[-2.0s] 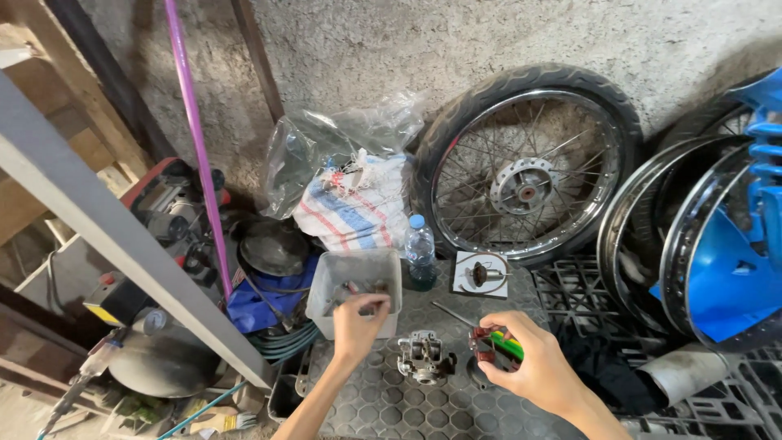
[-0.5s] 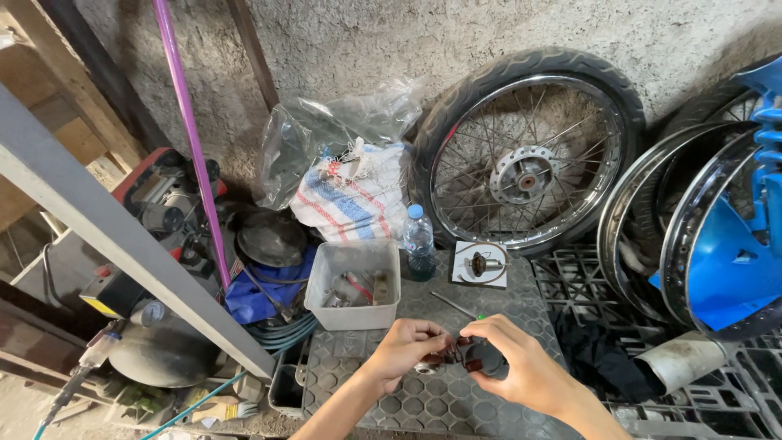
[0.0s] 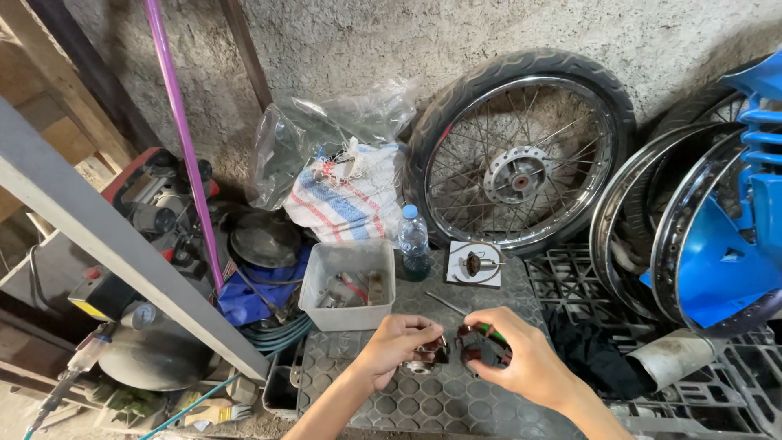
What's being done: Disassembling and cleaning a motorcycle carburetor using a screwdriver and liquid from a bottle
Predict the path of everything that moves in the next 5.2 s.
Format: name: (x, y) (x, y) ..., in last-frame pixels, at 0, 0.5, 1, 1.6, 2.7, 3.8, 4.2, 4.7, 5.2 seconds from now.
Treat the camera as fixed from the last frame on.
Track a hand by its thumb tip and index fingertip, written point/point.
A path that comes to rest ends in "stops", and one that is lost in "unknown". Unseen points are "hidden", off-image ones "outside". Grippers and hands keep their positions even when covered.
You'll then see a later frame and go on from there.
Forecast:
metal carburetor body: (425, 356) (425, 356) (425, 356) (425, 356) (425, 356) (407, 353) (428, 338) (427, 349) (429, 346)
dark red carburetor float: (470, 343) (466, 339) (466, 335) (459, 339) (424, 326) hidden hidden hidden hidden
small metal float pin: (440, 331) (387, 301) (337, 294) hidden hidden hidden hidden hidden hidden
left hand: (437, 329)/(441, 337) (385, 301)/(387, 297) (349, 291)/(347, 288) (369, 327)/(371, 308) (353, 324)/(367, 316) (384, 345)/(392, 335) (428, 381)/(413, 305) (438, 389)/(428, 319) (445, 382)/(425, 320)
right hand: (476, 368)/(468, 322) (475, 362)/(474, 317) (474, 360)/(473, 316) (465, 359)/(463, 322) (428, 329)/(428, 312) (417, 361)/(421, 315) (447, 345)/(445, 310) (446, 367)/(444, 323) (458, 357)/(460, 336)

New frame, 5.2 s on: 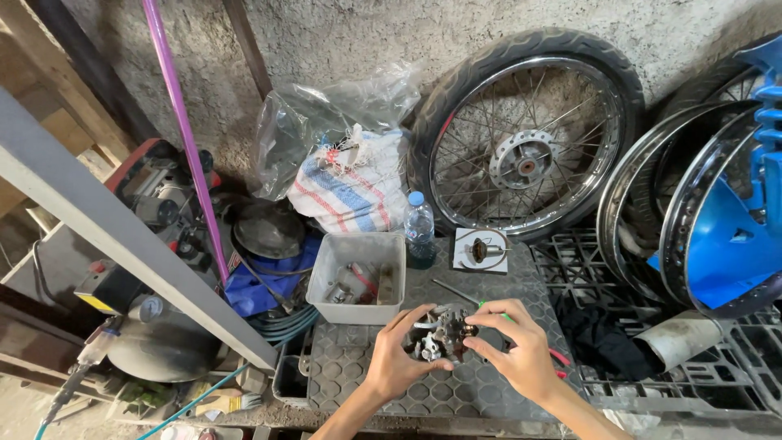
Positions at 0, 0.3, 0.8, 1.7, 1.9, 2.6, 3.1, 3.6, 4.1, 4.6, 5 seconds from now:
metal carburetor body: (440, 335) (437, 340) (433, 339) (450, 340) (450, 335) (433, 339) (437, 339) (466, 342) stops
green and yellow screwdriver: (477, 303) (477, 303) (477, 303) (477, 303) (477, 303) (487, 305) (497, 295) (489, 306) (494, 318) (483, 318) (464, 323)
left hand: (454, 370)/(432, 308) (455, 368)/(437, 311) (447, 371)/(434, 312) (445, 377)/(436, 313) (450, 372)/(436, 309) (429, 368)/(418, 318) (423, 360)/(422, 314) (417, 315)/(413, 275) (416, 317)/(425, 312) (470, 330)/(473, 305) (447, 314)/(457, 309)
right hand: (467, 344)/(468, 323) (454, 356)/(461, 343) (456, 354)/(461, 338) (471, 346)/(469, 336) (474, 340)/(468, 331) (505, 323)/(504, 304) (513, 304)/(510, 317) (503, 311)/(513, 330) (501, 328)/(501, 316) (467, 328)/(465, 323) (472, 325)/(468, 312)

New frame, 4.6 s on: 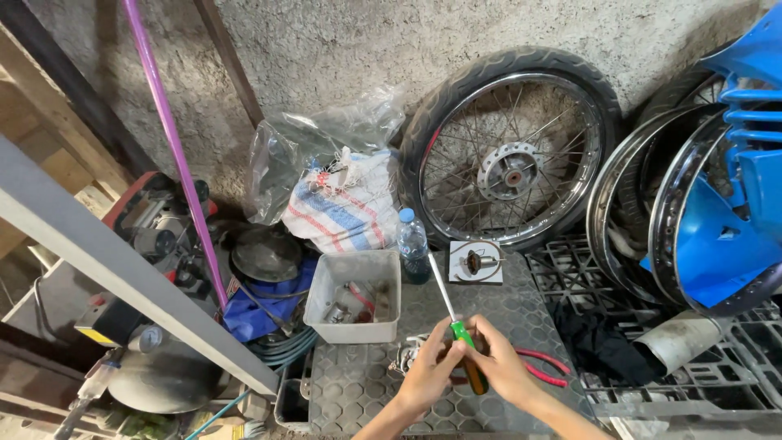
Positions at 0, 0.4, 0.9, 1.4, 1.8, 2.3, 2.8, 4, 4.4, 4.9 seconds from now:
green and yellow screwdriver: (459, 330) (442, 336) (435, 365) (442, 380) (440, 382) (436, 391) (435, 368) (420, 366) (441, 354) (441, 348)
left hand: (460, 345)/(463, 319) (437, 329)/(447, 324) (445, 372)/(437, 367) (450, 394)/(440, 386) (444, 393)/(438, 378) (439, 403)/(436, 393) (442, 383)/(437, 364) (426, 375)/(424, 371) (443, 367)/(453, 354) (439, 362)/(449, 341)
right hand: (457, 342)/(456, 338) (461, 339)/(457, 326) (461, 371)/(457, 356) (466, 386)/(460, 377) (477, 391)/(460, 378) (480, 405)/(460, 390) (489, 382)/(465, 362) (499, 383)/(456, 356) (502, 333)/(499, 325) (516, 330)/(517, 320)

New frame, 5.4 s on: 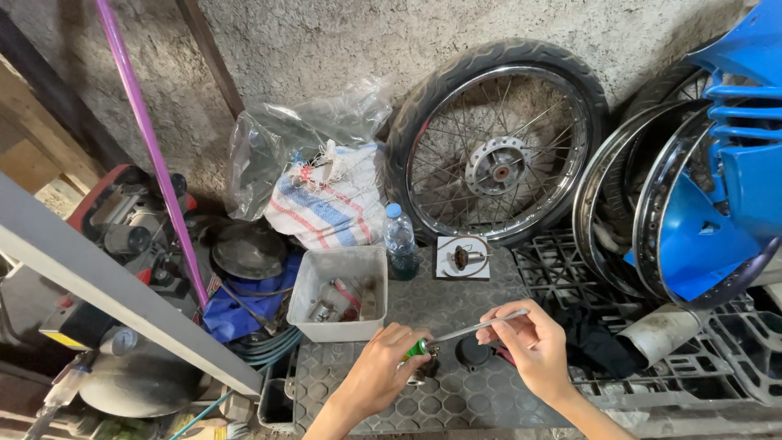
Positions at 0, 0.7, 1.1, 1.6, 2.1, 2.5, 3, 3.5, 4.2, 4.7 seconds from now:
green and yellow screwdriver: (424, 346) (419, 336) (413, 353) (415, 356) (420, 361) (425, 350) (437, 352) (422, 358) (417, 384) (410, 369)
left hand: (426, 359)/(432, 339) (425, 341)/(404, 334) (419, 361)/(403, 351) (422, 362)/(401, 356) (426, 370)/(409, 363) (433, 356)/(431, 359) (442, 370)/(431, 342) (428, 369)/(425, 370) (419, 400)/(414, 399) (422, 383)/(407, 374)
right hand: (496, 329)/(497, 319) (483, 327)/(481, 322) (475, 336)/(471, 333) (473, 338)/(473, 341) (474, 342)/(477, 346) (497, 304)/(504, 266) (447, 339)/(437, 343) (467, 321)/(492, 272) (454, 391)/(438, 381) (459, 368)/(457, 362)

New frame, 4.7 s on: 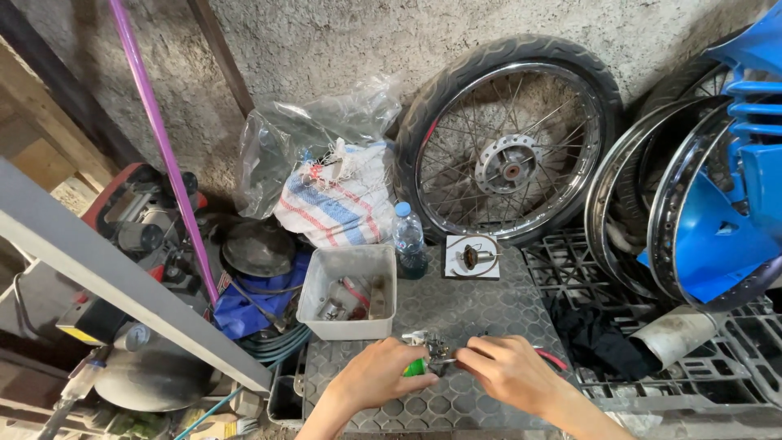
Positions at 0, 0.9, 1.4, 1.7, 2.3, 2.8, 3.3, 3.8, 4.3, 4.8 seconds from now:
metal carburetor body: (426, 350) (426, 350) (426, 350) (426, 350) (426, 350) (426, 350) (426, 350) (426, 350) (421, 343) (401, 327)
green and yellow screwdriver: (419, 365) (429, 350) (428, 353) (429, 357) (433, 358) (429, 356) (434, 327) (473, 319) (515, 333) (522, 329)
left hand: (431, 380)/(415, 371) (430, 362)/(425, 338) (435, 363)/(419, 347) (437, 368)/(422, 356) (442, 373)/(435, 357) (440, 370)/(419, 357) (438, 347)/(439, 316) (456, 379)/(443, 302) (428, 381)/(434, 330) (430, 355)/(395, 312)
right hand: (468, 366)/(466, 360) (481, 356)/(470, 341) (486, 355)/(471, 346) (482, 357)/(470, 347) (488, 361)/(477, 348) (473, 355)/(465, 349) (454, 343)/(447, 319) (472, 328)/(462, 309) (517, 340)/(500, 333) (524, 338)/(510, 329)

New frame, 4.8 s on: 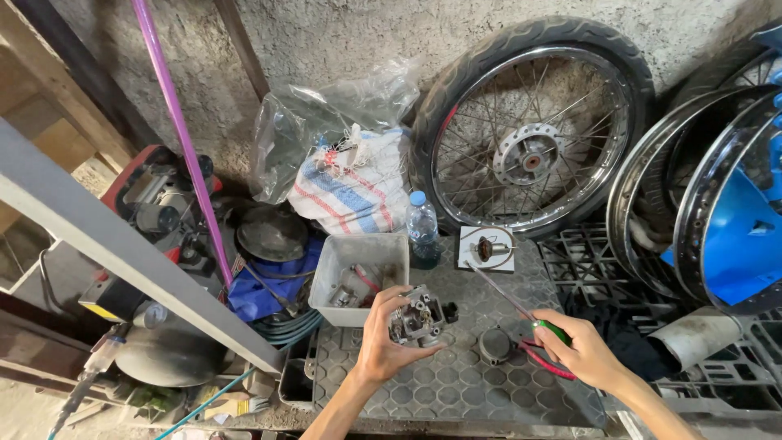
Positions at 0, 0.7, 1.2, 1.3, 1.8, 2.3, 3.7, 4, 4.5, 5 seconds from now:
metal carburetor body: (419, 319) (418, 324) (418, 326) (418, 326) (417, 321) (428, 328) (434, 333) stops
green and yellow screwdriver: (538, 323) (536, 329) (535, 331) (535, 331) (530, 339) (549, 338) (548, 342) (549, 343) (547, 346) (536, 356)
left hand: (442, 345)/(408, 300) (443, 347)/(408, 308) (445, 352)/(407, 310) (445, 351)/(407, 310) (437, 341)/(411, 300) (434, 356)/(435, 301) (428, 362)/(440, 307) (428, 360)/(441, 309) (424, 356)/(443, 311) (411, 360)/(437, 313)
right hand: (539, 332)/(525, 322) (536, 340)/(526, 322) (537, 341)/(526, 325) (535, 343)/(525, 325) (531, 348)/(519, 336) (552, 348)/(536, 329) (553, 353)/(535, 334) (553, 354)/(534, 335) (551, 357)/(530, 336) (529, 363)/(529, 352)

